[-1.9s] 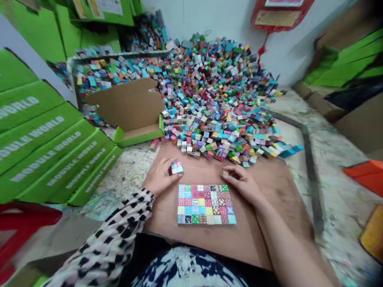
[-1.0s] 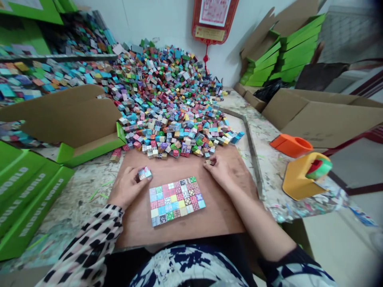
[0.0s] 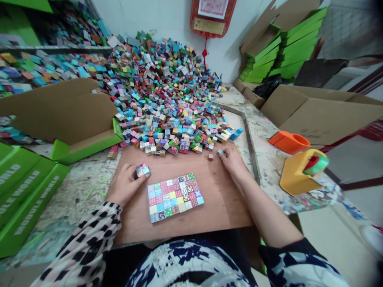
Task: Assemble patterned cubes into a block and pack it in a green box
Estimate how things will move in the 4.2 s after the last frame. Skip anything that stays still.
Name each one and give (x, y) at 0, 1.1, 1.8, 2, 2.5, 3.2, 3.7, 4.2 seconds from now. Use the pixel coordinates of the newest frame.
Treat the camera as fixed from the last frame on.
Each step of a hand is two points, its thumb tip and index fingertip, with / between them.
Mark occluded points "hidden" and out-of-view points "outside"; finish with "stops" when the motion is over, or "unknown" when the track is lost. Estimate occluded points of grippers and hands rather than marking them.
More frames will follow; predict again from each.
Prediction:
pair of purple cubes: hidden hidden hidden hidden hidden (185, 146) (187, 142) (165, 167)
right hand: (221, 153)/(221, 152) (225, 163)/(227, 165) (204, 157)/(203, 150) (194, 151)/(189, 138) (183, 151)/(181, 139) (183, 150)/(184, 139) (188, 146)/(188, 134) (165, 172)/(165, 166)

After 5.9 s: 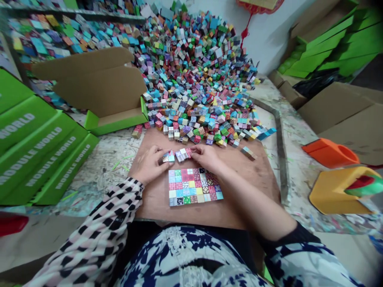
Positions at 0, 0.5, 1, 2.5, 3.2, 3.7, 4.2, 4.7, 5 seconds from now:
left hand: (171, 162)/(171, 151) (173, 164)/(171, 150) (172, 163)/(170, 153) (170, 161)/(171, 152) (165, 158)/(167, 144) (155, 145)/(161, 141) (156, 145)/(162, 142) stops
right hand: (191, 153)/(187, 152) (187, 160)/(179, 150) (183, 160)/(183, 154) (176, 163)/(180, 152) (179, 165)/(173, 149) (186, 158)/(182, 160) (177, 160)/(172, 162) (171, 161)/(166, 163) (171, 158)/(164, 155)

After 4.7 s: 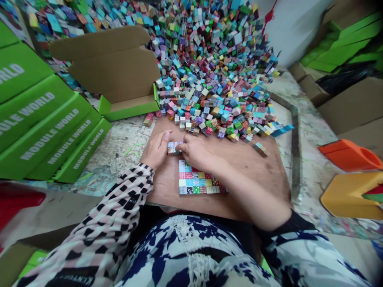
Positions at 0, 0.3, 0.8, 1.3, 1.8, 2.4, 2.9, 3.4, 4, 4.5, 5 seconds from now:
small block of pastel patterned cubes: (175, 147) (175, 148) (179, 146) (190, 145) (197, 147) (197, 147) (197, 147) (197, 147) (197, 147) (197, 147) (192, 146)
left hand: (167, 133)/(173, 131) (170, 135)/(174, 131) (180, 146)/(177, 135) (173, 139)/(173, 132) (172, 137)/(172, 134) (174, 162)/(173, 155) stops
right hand: (181, 151)/(176, 152) (182, 148)/(175, 144) (183, 153)/(179, 140) (190, 152)/(190, 139) (242, 176)/(236, 174) (235, 193)/(226, 188) (225, 194)/(216, 191) (216, 193)/(208, 190) (205, 195)/(197, 192) (197, 195)/(188, 192) (195, 152)/(192, 141)

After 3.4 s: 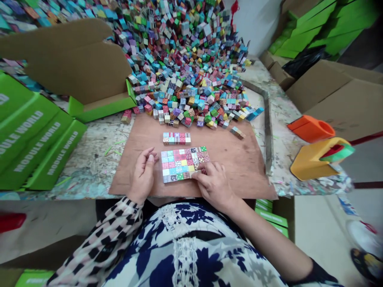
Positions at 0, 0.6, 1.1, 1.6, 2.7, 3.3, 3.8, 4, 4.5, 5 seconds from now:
small block of pastel patterned cubes: (177, 139) (177, 139) (177, 139) (171, 138) (235, 147) (235, 147) (235, 147) (235, 147) (216, 156) (215, 159)
right hand: (197, 177)/(190, 176) (187, 181)/(180, 180) (179, 182)/(172, 181) (174, 143)/(171, 134) (219, 158)/(220, 151) (209, 156)/(203, 149) (210, 152)/(203, 147) (219, 149)/(213, 143) (219, 151)/(217, 148) (215, 152)/(214, 147)

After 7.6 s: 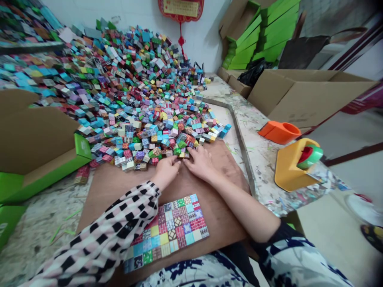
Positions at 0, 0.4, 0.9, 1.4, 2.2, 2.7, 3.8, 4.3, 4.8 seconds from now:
strip of brown and pale blue cubes: hidden hidden hidden (195, 168) (192, 178) stops
cluster of green, purple and yellow cubes: hidden hidden (180, 163) (181, 168) (179, 175) stops
left hand: (179, 162)/(180, 157) (180, 161)/(183, 163) (176, 166)/(175, 160) (183, 174)/(182, 166) (178, 180)/(185, 175) (179, 182)/(183, 177) (175, 187)/(181, 170) (174, 188)/(181, 170) (179, 189)/(182, 169)
right hand: (185, 159)/(187, 149) (185, 161)/(186, 149) (181, 167)/(183, 157) (196, 173)/(193, 168) (195, 179)/(190, 178) (195, 183)/(191, 181) (199, 179)/(192, 181) (189, 180)/(182, 182) (196, 185)/(191, 174)

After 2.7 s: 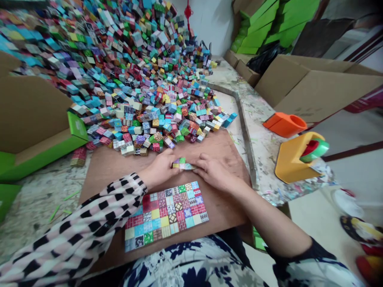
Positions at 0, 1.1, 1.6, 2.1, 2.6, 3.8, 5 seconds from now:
pair of dark and blue cubes: hidden hidden hidden hidden hidden (210, 135) (200, 148)
left hand: (180, 169)/(183, 164) (175, 174)/(182, 158) (175, 174)/(182, 157) (179, 176)/(183, 156) (180, 172)/(182, 158) (181, 173)/(182, 157) (185, 152)/(186, 150)
right hand: (196, 170)/(191, 169) (201, 167)/(193, 168) (190, 168)/(182, 169) (197, 172)/(192, 161) (193, 170)/(193, 170) (208, 140)/(205, 132) (204, 149)/(198, 146)

